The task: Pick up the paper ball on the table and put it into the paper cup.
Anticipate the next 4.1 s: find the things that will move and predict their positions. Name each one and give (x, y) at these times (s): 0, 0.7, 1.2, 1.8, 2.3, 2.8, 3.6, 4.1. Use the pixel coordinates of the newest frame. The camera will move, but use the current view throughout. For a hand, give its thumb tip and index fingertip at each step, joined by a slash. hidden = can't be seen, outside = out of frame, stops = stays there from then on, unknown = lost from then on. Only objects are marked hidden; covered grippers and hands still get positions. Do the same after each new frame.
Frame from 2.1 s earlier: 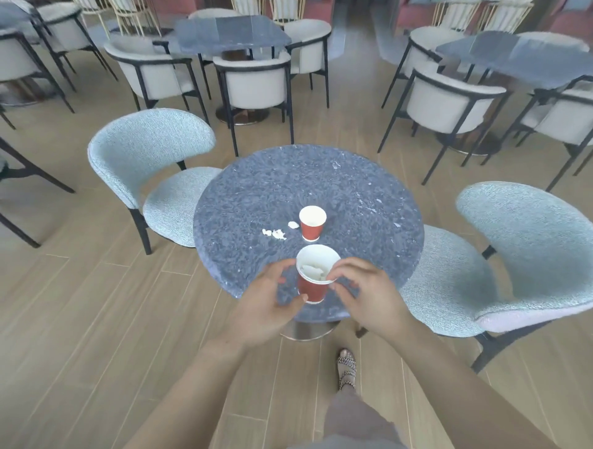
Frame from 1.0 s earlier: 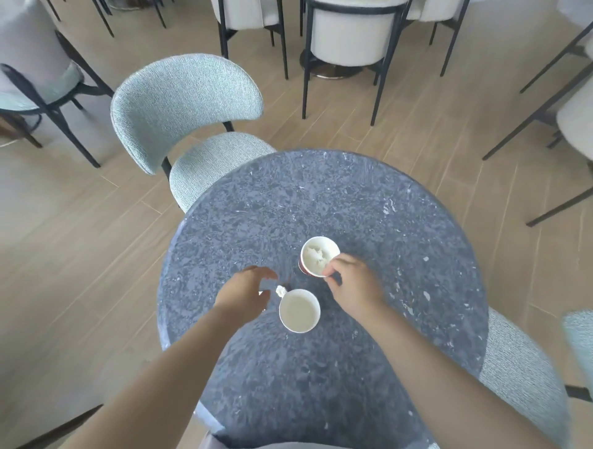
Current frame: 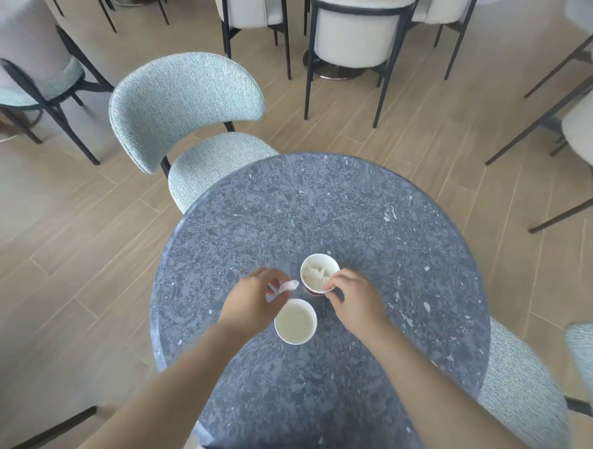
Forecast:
stacked red paper cups with tissue: (319, 274) (326, 280) (321, 263) (334, 265) (335, 270) (337, 284) (342, 305) (364, 304)
red paper cup: (296, 321) (296, 321) (296, 321) (296, 321) (296, 321) (296, 321) (297, 319) (325, 305)
crumpled white paper scrap: (245, 303) (251, 309) (255, 306) (268, 300) (280, 303) (279, 289) hidden hidden
left hand: (292, 289)/(288, 285) (255, 310)/(259, 298) (256, 311)/(257, 290) (272, 303)/(276, 292) (284, 307)/(287, 304) (287, 292)/(289, 289) (307, 340)/(307, 327) (323, 314)/(328, 311)
right hand: (329, 291)/(325, 289) (328, 298)/(322, 289) (323, 280)/(317, 275) (335, 283)/(330, 280) (342, 294)/(340, 287) (346, 301)/(341, 300) (350, 324)/(343, 317) (370, 315)/(366, 308)

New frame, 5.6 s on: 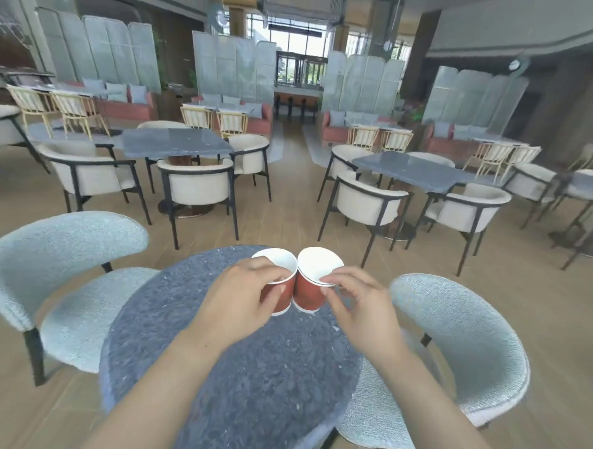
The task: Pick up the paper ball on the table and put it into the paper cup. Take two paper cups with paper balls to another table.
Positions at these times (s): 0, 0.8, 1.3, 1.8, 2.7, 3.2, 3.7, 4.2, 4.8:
stacked red paper cups with tissue: (315, 278) outside outside outside outside outside outside outside outside
red paper cup: (277, 280) outside outside outside outside outside outside outside outside
left hand: (277, 287)/(290, 278) outside outside outside outside unknown
right hand: (324, 290)/(321, 281) outside outside outside outside outside outside outside outside

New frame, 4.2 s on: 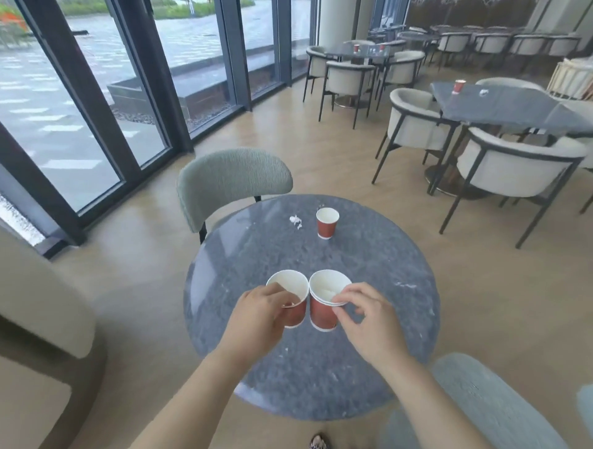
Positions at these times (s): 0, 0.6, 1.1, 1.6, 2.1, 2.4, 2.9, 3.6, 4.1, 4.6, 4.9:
stacked red paper cups with tissue: (328, 299) (323, 251) stops
red paper cup: (290, 297) (297, 245) (298, 244) (297, 244) (297, 244) (297, 244) (297, 244) (298, 246) (287, 235) (299, 211) (310, 220)
red paper cup: (326, 223) (326, 223) (326, 223) (326, 223) (328, 218) (329, 216) (334, 226) (335, 211) (311, 217) (310, 223) (310, 225)
crumpled white paper ball: (295, 220) (295, 220) (295, 220) (295, 220) (298, 221) (304, 225) (304, 235) hidden hidden hidden hidden
left hand: (280, 313)/(295, 305) (298, 247)/(302, 249) (300, 250)/(305, 246) (300, 227)/(304, 225) (302, 219)/(302, 214) (302, 226)/(306, 220) (302, 223)/(303, 224) (296, 241)/(299, 237) (275, 224)/(282, 224) (287, 203)/(291, 200) (299, 211)/(304, 208)
right hand: (335, 310)/(333, 303) (326, 256)/(324, 256) (325, 254)/(324, 252) (328, 232)/(328, 222) (328, 224)/(328, 223) (331, 223)/(329, 223) (339, 232)/(337, 231) (338, 222)/(337, 220) (315, 225)/(313, 227) (316, 230)/(315, 226) (327, 222)/(328, 208)

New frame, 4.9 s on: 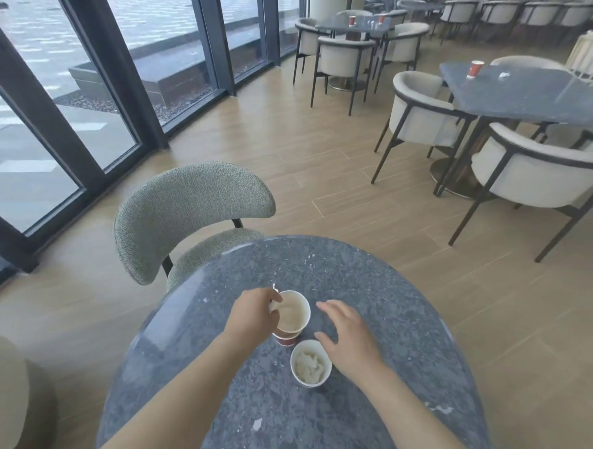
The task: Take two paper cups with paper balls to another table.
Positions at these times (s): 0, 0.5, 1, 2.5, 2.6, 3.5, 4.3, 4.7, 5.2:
stacked red paper cups with tissue: (310, 364) (310, 364) (310, 364) (310, 364) (309, 367) (329, 383) outside outside hidden
red paper cup: (290, 313) (288, 323) (288, 323) (286, 327) (283, 329) (294, 362) outside outside hidden
red paper cup: (286, 338) (286, 338) hidden hidden hidden (298, 382) outside hidden hidden
left hand: (271, 307)/(280, 296) (268, 299)/(272, 288) (275, 293)/(277, 283) (287, 339)/(291, 335) (289, 346)/(290, 342) (288, 366)/(298, 362) outside outside unknown
right hand: (315, 328)/(317, 299) (304, 308)/(303, 292) (311, 304)/(310, 284) (316, 353)/(309, 338) (311, 369)/(305, 353) (339, 389)/(334, 383) outside unknown

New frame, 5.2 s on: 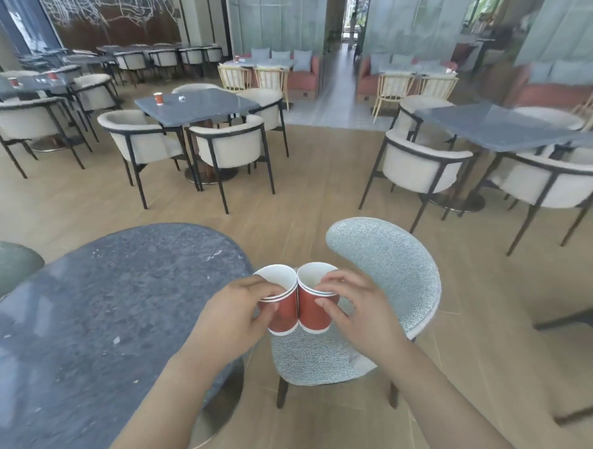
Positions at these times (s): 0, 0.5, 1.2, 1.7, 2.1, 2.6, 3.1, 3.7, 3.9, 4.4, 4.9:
stacked red paper cups with tissue: (316, 296) (592, 293) outside outside (511, 135) (420, 107) (338, 96) (265, 98) (242, 93) (184, 99) (129, 97)
red paper cup: (277, 293) (543, 276) outside (572, 159) (493, 132) (409, 106) (329, 96) (257, 98) (234, 93) (176, 101) (118, 98)
red paper cup: (281, 313) (546, 296) outside (573, 169) (495, 139) (412, 111) (333, 100) (262, 102) (239, 97) (182, 104) (123, 101)
left hand: (273, 302)/(288, 299) (542, 283)/(556, 281) outside (568, 162)/(577, 162) (490, 134)/(496, 134) (407, 109)/(411, 108) (329, 98)/(331, 95) (259, 102)/(259, 99) (235, 97)/(236, 93) (179, 105)/(179, 101) (121, 103)/(121, 97)
right hand: (318, 301)/(314, 292) outside outside outside (512, 141)/(511, 136) (421, 111)/(421, 108) (340, 99)/(340, 96) (268, 102)/(269, 100) (246, 96)/(246, 95) (186, 101)/(185, 99) (132, 99)/(129, 96)

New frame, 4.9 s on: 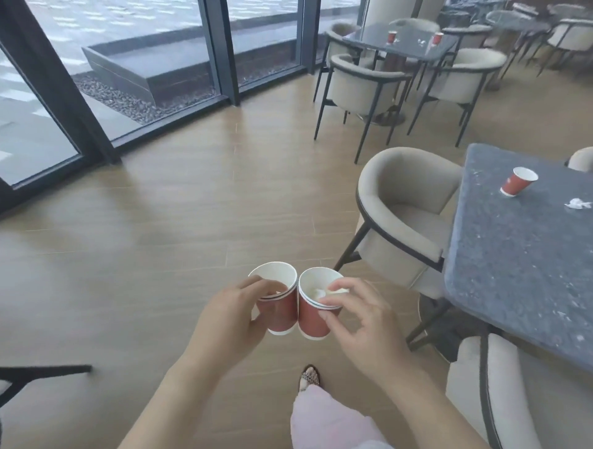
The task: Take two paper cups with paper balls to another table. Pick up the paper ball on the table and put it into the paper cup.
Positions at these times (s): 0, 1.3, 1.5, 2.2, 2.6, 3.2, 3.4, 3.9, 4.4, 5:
stacked red paper cups with tissue: (319, 302) (348, 87) (369, 88) (441, 80) (480, 86) (519, 138) (529, 153) (540, 167) stops
red paper cup: (275, 291) (336, 82) (359, 79) (440, 71) (486, 78) (534, 130) (541, 146) (553, 166) (557, 162) (557, 162)
red paper cup: (279, 313) (333, 81) (356, 77) (435, 67) (478, 73) (527, 123) (534, 138) hidden hidden hidden
left hand: (265, 312)/(284, 297) (330, 77)/(337, 76) (354, 74)/(360, 73) (435, 64)/(440, 65) (480, 70)/(484, 72) (531, 122)/(530, 123) (539, 137)/(538, 139) (543, 157)/(548, 161) (578, 168)/(577, 169) (570, 201)/(576, 209)
right hand: (323, 312)/(320, 304) (348, 86)/(348, 82) (367, 89)/(367, 85) (439, 77)/(440, 76) (476, 83)/(478, 80) (512, 132)/(518, 132) (525, 145)/(530, 147) (536, 156)/(539, 161) (562, 160)/(566, 164) (571, 178)/(577, 182)

